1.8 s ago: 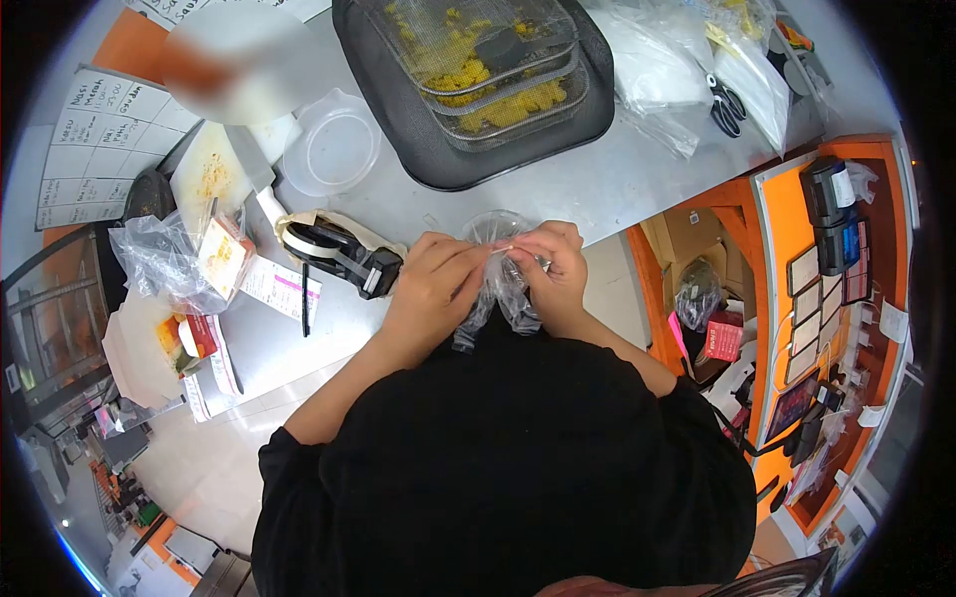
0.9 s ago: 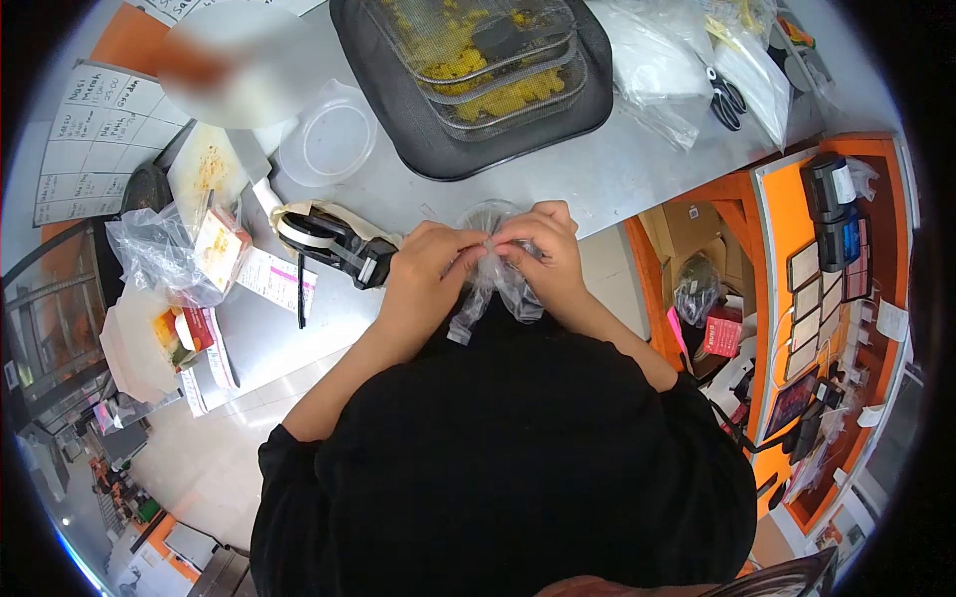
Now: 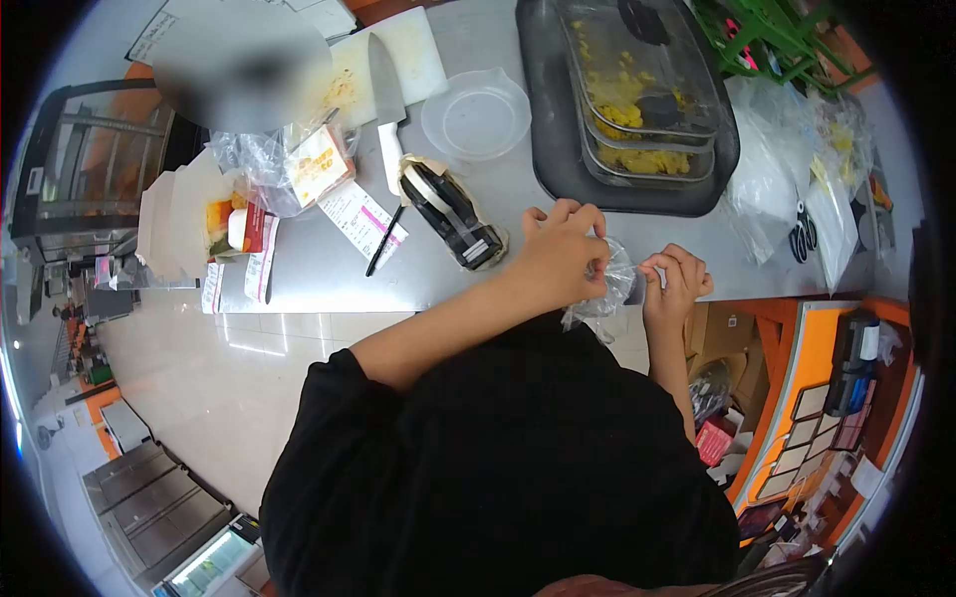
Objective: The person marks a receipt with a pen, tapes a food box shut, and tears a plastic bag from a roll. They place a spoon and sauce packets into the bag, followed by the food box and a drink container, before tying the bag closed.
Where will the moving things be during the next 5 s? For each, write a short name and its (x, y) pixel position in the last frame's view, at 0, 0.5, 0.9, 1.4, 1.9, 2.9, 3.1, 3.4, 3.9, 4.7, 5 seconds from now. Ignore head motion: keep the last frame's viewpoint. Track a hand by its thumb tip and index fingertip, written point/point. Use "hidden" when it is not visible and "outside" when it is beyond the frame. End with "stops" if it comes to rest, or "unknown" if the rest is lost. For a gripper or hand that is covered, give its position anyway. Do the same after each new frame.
dark drink cup wrapped in clear plastic: (603, 279) (590, 270) (411, 235) (270, 244) (171, 304) hidden hidden hidden hidden (206, 282) (166, 281)
clear plastic carrier bag: (269, 167) (263, 148) (225, 205) (206, 250) (216, 264) (245, 258) (242, 253) (252, 257) (237, 256) (233, 259) (226, 272)
closed white and orange food box: (318, 164) (318, 164) (295, 177) (284, 223) (292, 232) stops
left hand: (591, 280)/(591, 272) (206, 128)/(200, 120) (190, 244)/(183, 235) (164, 286)/(154, 276) (204, 355)/(194, 346) (215, 340)/(217, 330) (217, 338)/(215, 327) (218, 338)/(214, 328) (206, 344)/(199, 334) (198, 347)/(187, 338) (191, 331)/(180, 323)
right hand: (640, 267)/(646, 265) (619, 255)/(618, 244) (453, 221)/(457, 206) (276, 193)/(282, 204) (179, 229)/(179, 243) (256, 291)/(259, 286) (253, 294)/(259, 278) (282, 296)/(285, 262) (279, 297)/(272, 275) (208, 312)/(208, 304) (185, 250)/(172, 240)

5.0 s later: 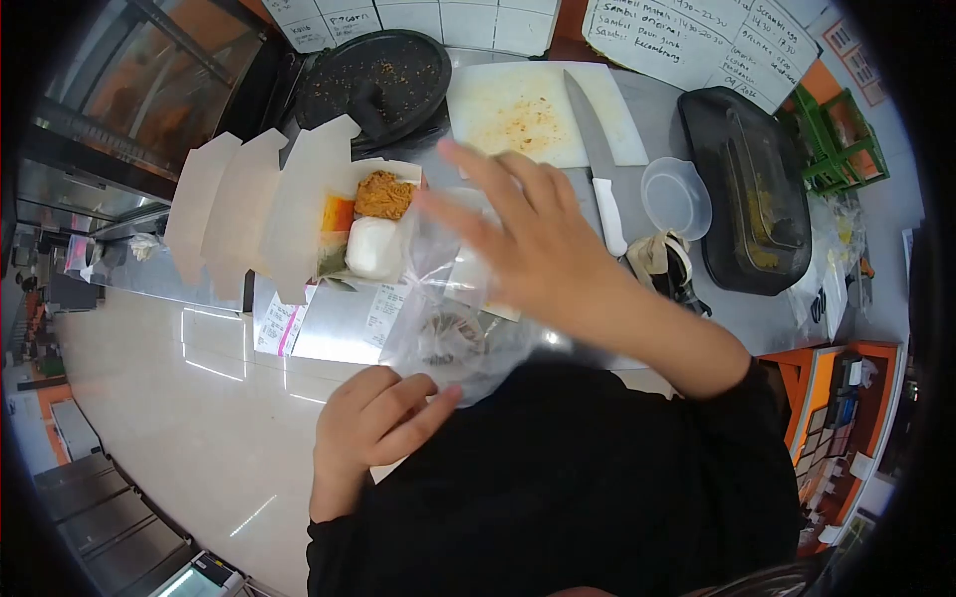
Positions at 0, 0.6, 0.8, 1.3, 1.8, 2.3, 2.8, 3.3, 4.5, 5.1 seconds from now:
dark drink cup wrapped in clear plastic: (450, 337) (450, 337) (456, 321) (424, 327) (480, 348) (480, 348) (470, 329) (464, 319) (537, 279) (535, 347)
clear plastic carrier bag: (456, 316) (521, 339) (480, 368) (431, 371) (494, 346) (520, 331) (481, 337) (477, 276) (451, 264) (540, 288)
closed white and orange food box: (481, 284) (481, 284) (481, 284) (481, 284) (481, 284) (481, 284) (510, 315) (525, 279) (422, 305) (521, 265)
left hand: (428, 418)/(457, 411) (396, 324)/(365, 283) (444, 384)/(420, 276) (391, 360)/(362, 291) (443, 327)/(405, 276) (478, 303)/(515, 230) (482, 322)/(469, 243) (481, 310)/(453, 228) (393, 109)/(393, 142) (553, 233)/(543, 212)
right hand: (471, 272)/(453, 247) (669, 290)/(687, 241) (499, 318)/(475, 297) (445, 324)/(430, 306) (550, 361)/(544, 307) (547, 401)/(565, 228) (472, 294)/(456, 265) (471, 319)/(472, 252) (510, 304)/(537, 234) (555, 346)/(571, 272)

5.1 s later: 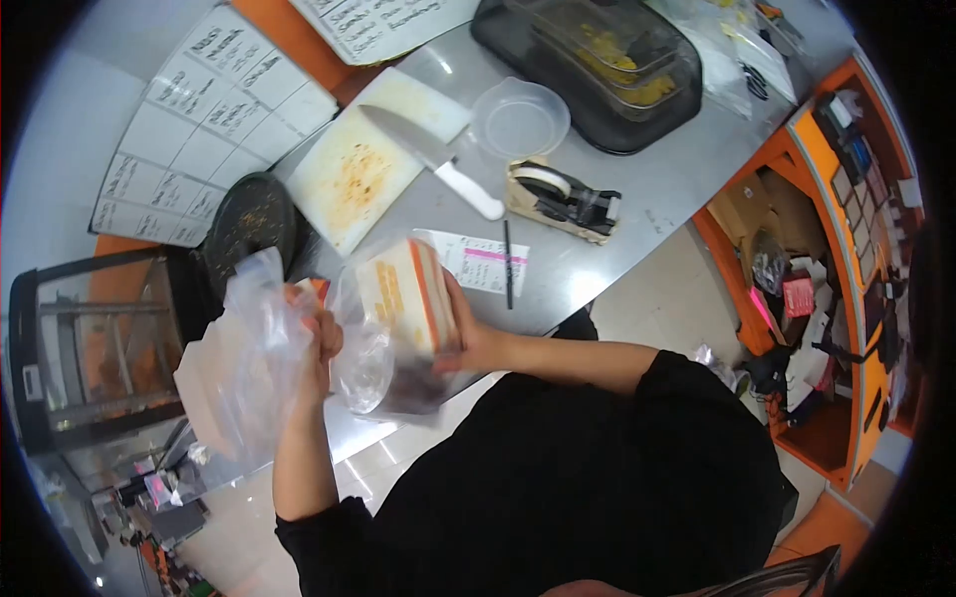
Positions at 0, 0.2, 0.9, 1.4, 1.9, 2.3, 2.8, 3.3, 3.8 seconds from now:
dark drink cup wrapped in clear plastic: (394, 379) (408, 350) hidden hidden hidden hidden hidden (778, 99) hidden
clear plastic carrier bag: (366, 336) (401, 328) (446, 281) (439, 270) (431, 258) (344, 322) (773, 122) (764, 83) (771, 92)
closed white and orange food box: (406, 298) (431, 311) (427, 306) (422, 299) (416, 291) (381, 323) (725, 150) (727, 92) hidden
thin wrapped straw: hidden hidden hidden hidden hidden (818, 153) (825, 130) (793, 89) hidden
left hand: (302, 317)/(305, 298) (338, 311)/(336, 317) (407, 211)/(397, 217) (506, 68)/(498, 70) (383, 229)/(376, 235) (295, 354)/(288, 351) (748, 67)/(746, 65) (758, 62)/(753, 70) (774, 78)/(765, 72)
right hand: (435, 358)/(423, 285) (479, 351)/(470, 312) (711, 78)/(704, 69) (749, 48)/(745, 39) (769, 61)/(766, 60) (815, 148)/(815, 149) (829, 135)/(827, 133) (796, 93)/(794, 88) (769, 86)/(764, 80)

